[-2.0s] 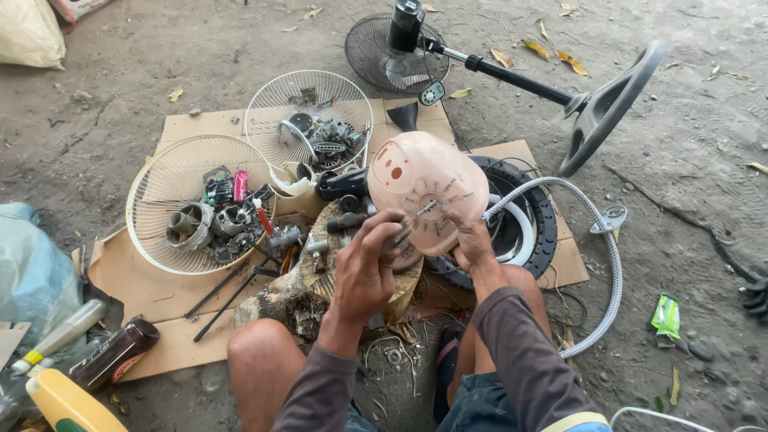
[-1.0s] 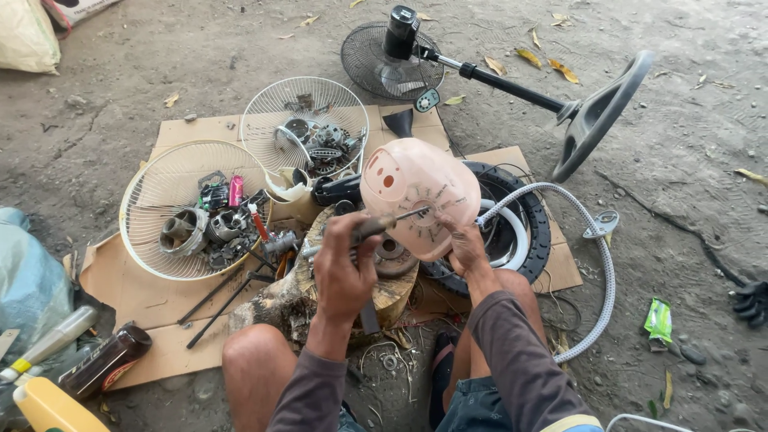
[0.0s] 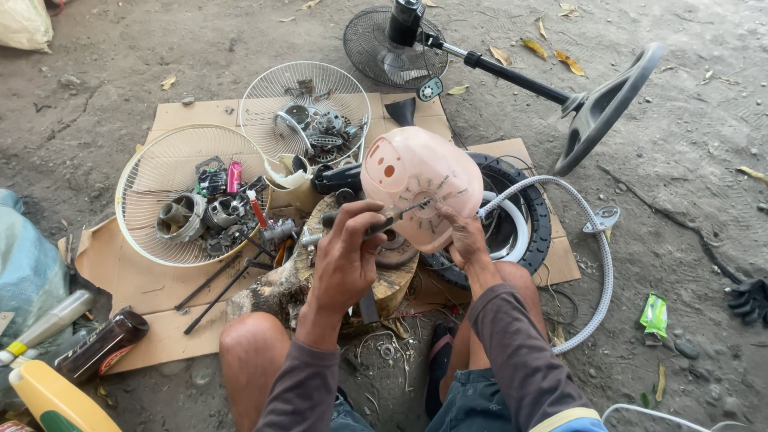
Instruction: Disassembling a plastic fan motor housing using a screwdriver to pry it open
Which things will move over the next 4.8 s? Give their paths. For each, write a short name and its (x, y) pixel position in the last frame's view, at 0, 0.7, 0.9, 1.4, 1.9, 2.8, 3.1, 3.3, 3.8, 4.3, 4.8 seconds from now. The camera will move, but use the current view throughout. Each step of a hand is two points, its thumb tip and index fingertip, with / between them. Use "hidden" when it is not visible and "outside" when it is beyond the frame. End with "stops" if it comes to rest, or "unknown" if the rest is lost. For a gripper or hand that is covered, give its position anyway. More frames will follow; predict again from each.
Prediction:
pink plastic fan motor housing: (422, 186) (417, 189) (416, 187) (417, 188) (415, 188) (413, 188) (416, 188) (411, 190) (407, 191) (414, 186) (415, 187)
left hand: (388, 233)/(384, 220) (387, 235)/(376, 217) (392, 233)/(367, 215) (388, 242)/(385, 230) (383, 232)/(362, 210) (374, 232)/(371, 211) (380, 236)/(375, 220) (379, 237)/(373, 223) (370, 233)/(353, 216) (373, 233)/(361, 221) (384, 239)/(381, 228)
right hand: (441, 205)/(444, 196) (433, 207)/(436, 199) (431, 207)/(436, 199) (433, 207)/(434, 204) (429, 208)/(429, 205) (426, 209)/(428, 202) (430, 209)/(430, 205) (425, 212)/(427, 205) (416, 214)/(417, 211) (424, 209)/(424, 208) (424, 207)/(427, 205)

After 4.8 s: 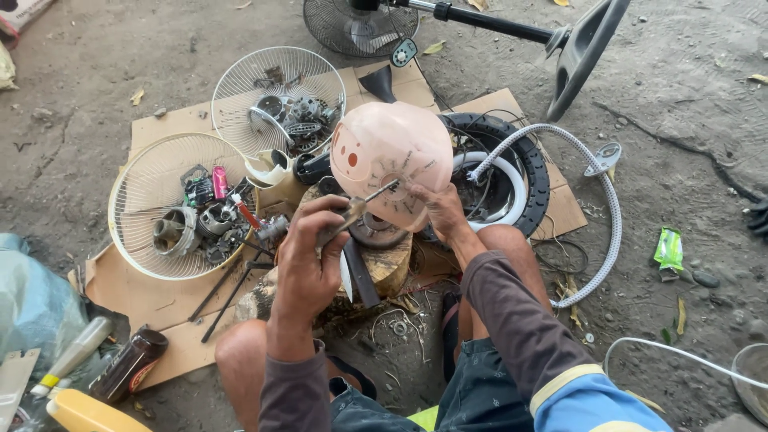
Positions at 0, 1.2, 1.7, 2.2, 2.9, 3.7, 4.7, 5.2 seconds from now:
screwdriver with dark handle: (354, 211) (347, 203) (354, 209) (350, 206) (363, 203) (369, 183) (357, 176) (354, 172)
left hand: (349, 229)/(342, 219) (327, 222)/(327, 206) (348, 222)/(343, 217) (333, 215)/(313, 207) (352, 216)/(359, 201) (360, 198)/(360, 181) (375, 175)/(344, 156) (353, 176)/(359, 147)
right hand: (403, 183)/(408, 180) (404, 178)/(411, 170) (405, 168)/(418, 162) (399, 176)/(410, 164) (396, 181)/(405, 170) (401, 174)/(409, 165) (415, 176)/(422, 165) (408, 182)/(415, 171)

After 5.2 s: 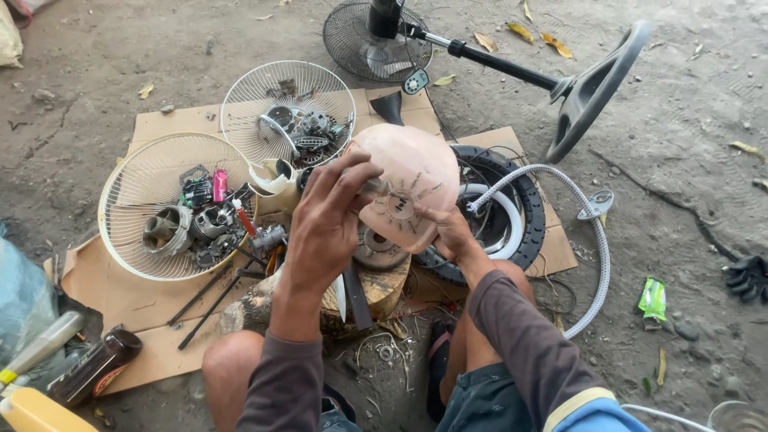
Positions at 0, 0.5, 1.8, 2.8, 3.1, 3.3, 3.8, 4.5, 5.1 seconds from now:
screwdriver with dark handle: (374, 190) (375, 195) (376, 208) (362, 208) (377, 211) (380, 212) (375, 208) stops
left hand: (373, 193)/(382, 166) (377, 208)/(379, 188) (383, 217)/(381, 198) (388, 211)/(368, 191) (381, 218)/(380, 201) (390, 223)/(387, 206) (354, 238)/(371, 212) (365, 225)/(361, 206) (362, 224)/(358, 201)

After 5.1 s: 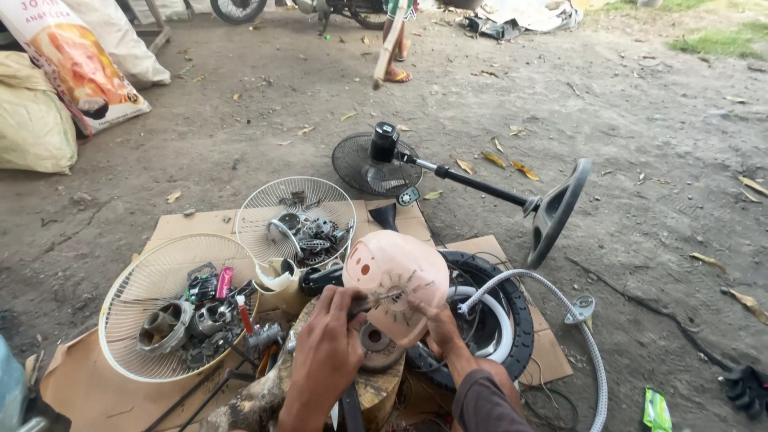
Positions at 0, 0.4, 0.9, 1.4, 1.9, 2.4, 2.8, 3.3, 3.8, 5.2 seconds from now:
left hand: (361, 318)/(358, 297) (348, 308)/(341, 295) (357, 320)/(354, 298) (358, 307)/(353, 293) (366, 306)/(350, 295) (367, 309)/(359, 285) (368, 298)/(348, 283) (366, 302)/(367, 289) (364, 294)/(357, 280) (369, 300)/(370, 288)

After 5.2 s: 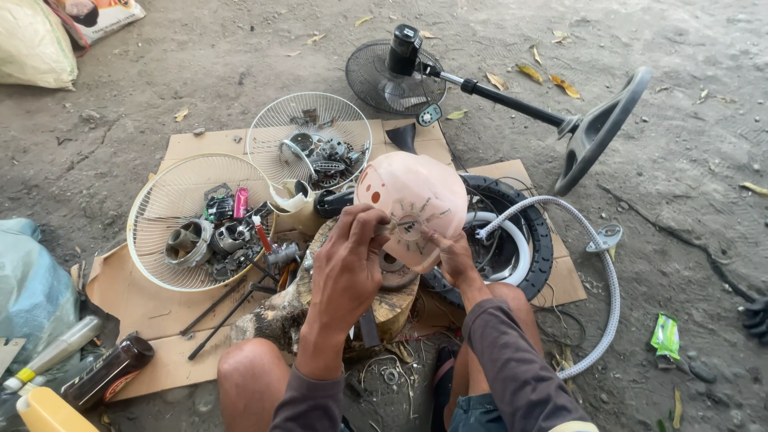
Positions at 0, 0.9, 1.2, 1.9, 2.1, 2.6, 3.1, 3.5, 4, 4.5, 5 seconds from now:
left hand: (387, 232)/(388, 219) (394, 228)/(377, 212) (390, 233)/(388, 202) (370, 232)/(381, 184) (381, 228)/(391, 206) (379, 231)/(374, 183) (373, 227)/(360, 183) (393, 230)/(378, 210) (396, 232)/(369, 210) (392, 238)/(388, 223) (380, 233)/(375, 198)

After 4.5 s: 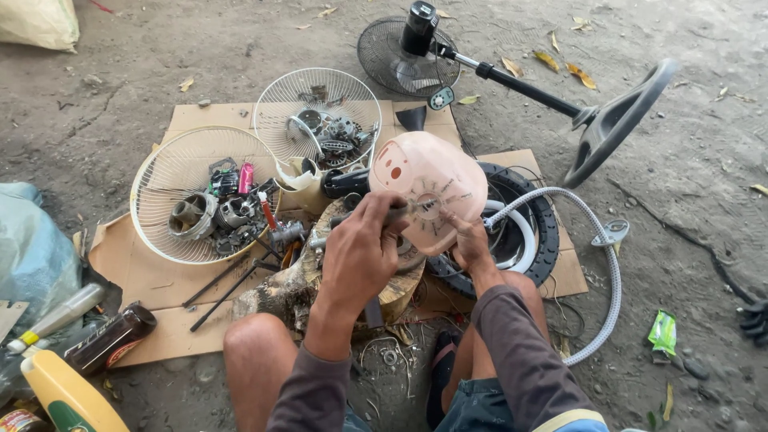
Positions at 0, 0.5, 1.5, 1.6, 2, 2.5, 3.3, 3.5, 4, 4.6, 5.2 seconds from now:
left hand: (409, 220)/(405, 204) (400, 214)/(396, 177) (402, 214)/(405, 201) (402, 207)/(393, 192) (405, 211)/(404, 200) (417, 219)/(403, 195) (417, 219)/(394, 195) (398, 207)/(396, 184) (411, 214)/(406, 191) (406, 221)/(393, 194) (403, 214)/(383, 192)

